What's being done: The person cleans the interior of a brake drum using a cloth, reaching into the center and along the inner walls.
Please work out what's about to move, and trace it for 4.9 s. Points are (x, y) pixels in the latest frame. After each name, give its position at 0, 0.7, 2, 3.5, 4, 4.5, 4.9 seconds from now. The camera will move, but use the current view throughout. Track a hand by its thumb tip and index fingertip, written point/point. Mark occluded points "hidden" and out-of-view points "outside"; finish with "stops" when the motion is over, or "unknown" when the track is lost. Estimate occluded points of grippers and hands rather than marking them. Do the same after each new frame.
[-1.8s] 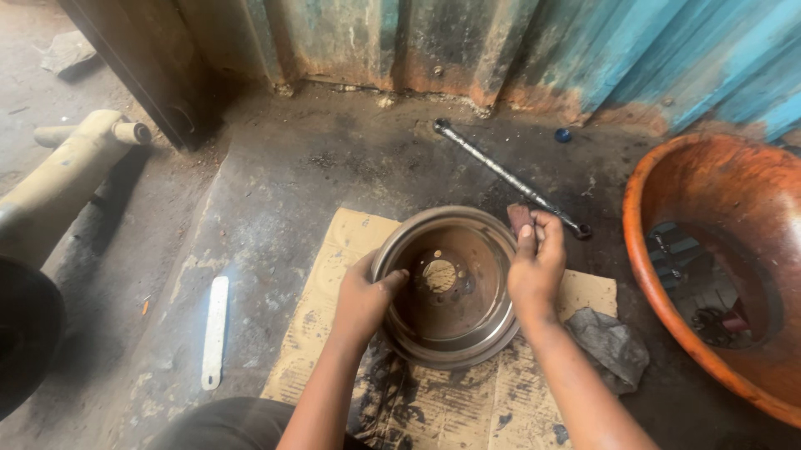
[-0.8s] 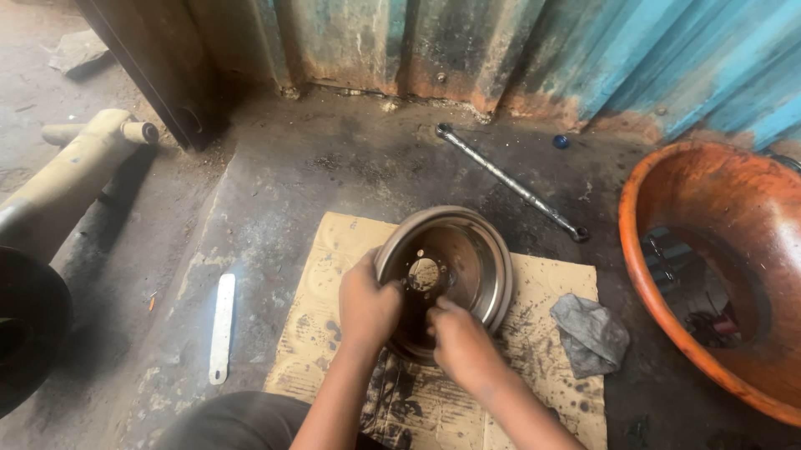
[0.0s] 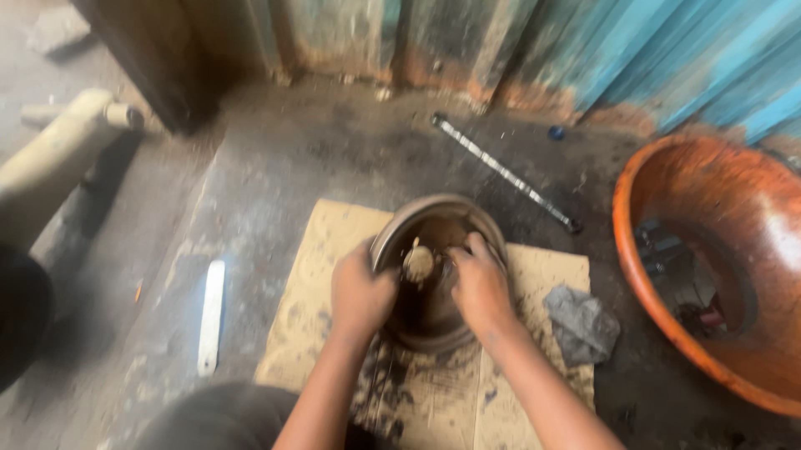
right hand: (456, 290)/(446, 263) (454, 263)/(453, 256) (444, 322)/(436, 314) (448, 326)/(450, 334) (450, 306)/(456, 308) (434, 314)/(425, 314) (432, 298)/(425, 296)

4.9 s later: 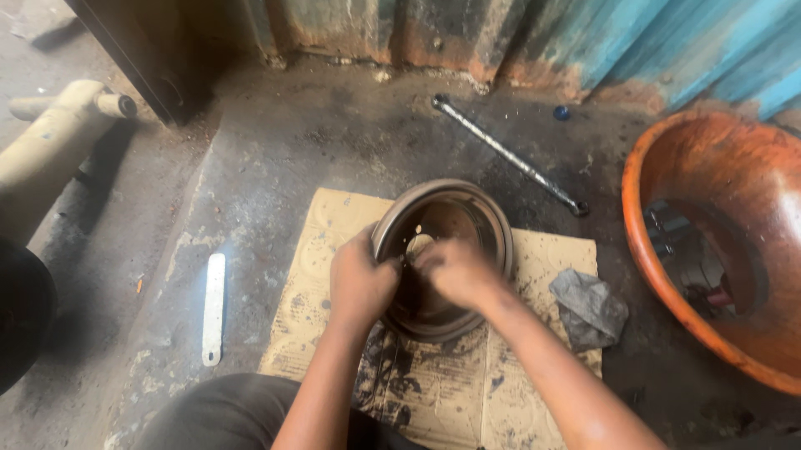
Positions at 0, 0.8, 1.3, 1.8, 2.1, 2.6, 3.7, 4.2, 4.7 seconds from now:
right hand: (432, 284)/(425, 282) (446, 233)/(442, 229) (466, 254)/(476, 258) (448, 259)/(451, 240) (430, 276)/(419, 249) (424, 272)/(420, 253) (432, 248)/(427, 243) (425, 286)/(427, 285) (417, 255)/(416, 260)

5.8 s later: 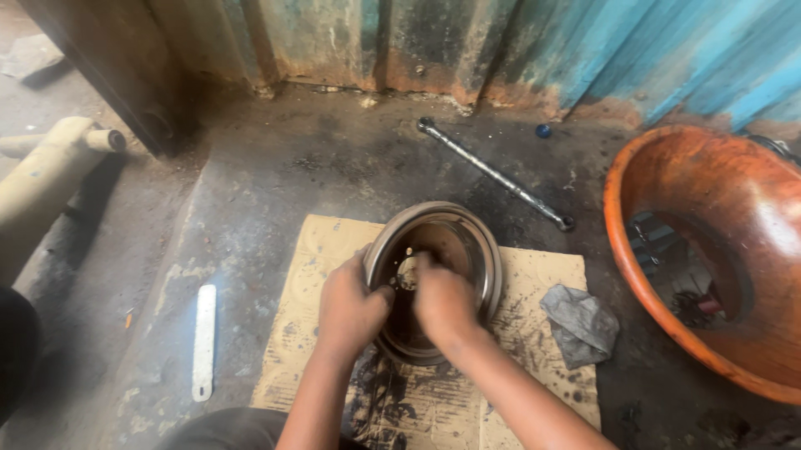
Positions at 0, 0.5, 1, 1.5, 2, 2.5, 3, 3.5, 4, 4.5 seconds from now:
rusty metal brake drum: (432, 283) (431, 280) (428, 279) (422, 280) (426, 282) (428, 282) (428, 279) (427, 285) (415, 257) (413, 253)
small reddish-brown sandpaper piece: hidden hidden hidden hidden (477, 275) (497, 288) (516, 300) (516, 316) (516, 332) (515, 349)
left hand: (382, 291)/(376, 246) (380, 290)/(374, 244) (380, 290)/(378, 245) (374, 287)/(369, 244) (376, 287)/(372, 244) (378, 287)/(372, 245) (378, 284)/(370, 243) (371, 287)/(377, 241) (360, 270)/(365, 226) (351, 276)/(345, 237)
right hand: (427, 276)/(423, 263) (435, 309)/(440, 306) (428, 285)/(416, 280) (468, 261)/(472, 267) (485, 278)/(482, 274) (479, 286)/(481, 295) (515, 304)/(518, 296) (488, 246)/(494, 251) (464, 266)/(478, 224) (470, 265)/(470, 225)

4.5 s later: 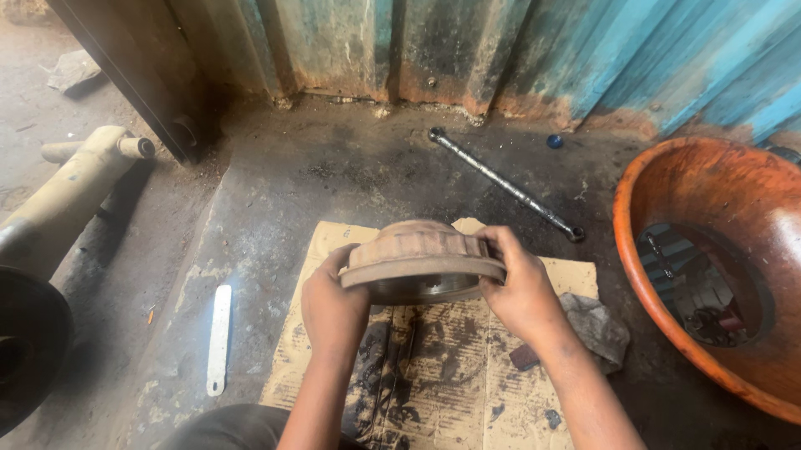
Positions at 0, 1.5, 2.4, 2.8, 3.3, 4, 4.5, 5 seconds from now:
rusty metal brake drum: (421, 264) (424, 275) (440, 303) (441, 338) (448, 336) (453, 270) (439, 272) (345, 254)
left hand: (360, 285)/(355, 246) (334, 271)/(366, 299) (345, 288)/(377, 293) (370, 289)/(379, 301) (380, 290)/(380, 306) (363, 258)/(379, 288) (429, 307)/(419, 232) (308, 272)/(289, 229)
right hand: (478, 277)/(477, 237) (508, 265)/(485, 276) (530, 255)/(490, 251) (514, 269)/(484, 266) (517, 277)/(488, 278) (534, 222)/(496, 224) (485, 216)/(464, 205) (508, 342)/(526, 318)

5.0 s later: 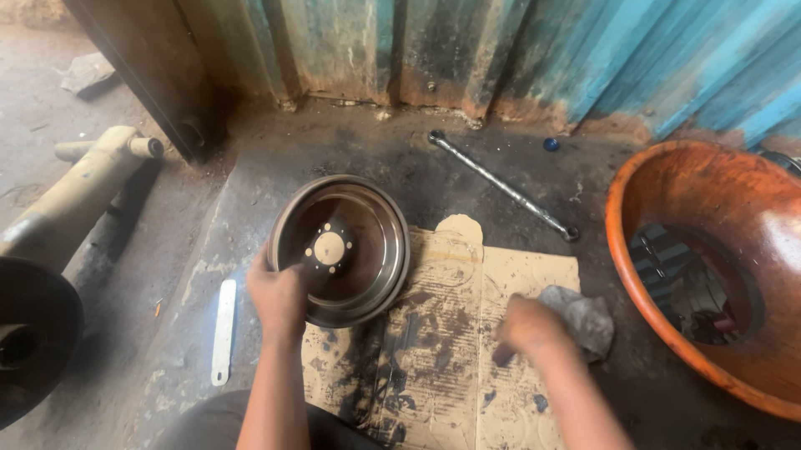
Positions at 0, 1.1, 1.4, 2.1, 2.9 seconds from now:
rusty metal brake drum: (339, 251) (422, 313) (419, 322) (402, 312) (402, 312)
small reddish-brown sandpaper piece: (503, 354) (439, 362) (419, 323) hidden hidden
grey cloth rag: (578, 321) (578, 321) (567, 330) (525, 289) (396, 278)
left hand: (303, 267)/(286, 227) (373, 314)/(374, 278) (362, 301)/(368, 272) (440, 294)/(443, 264) (434, 285)/(444, 275)
right hand: (495, 339)/(514, 317) (446, 344)/(434, 323) (546, 322)/(570, 283) (539, 256)/(532, 263) (400, 334)/(389, 325)

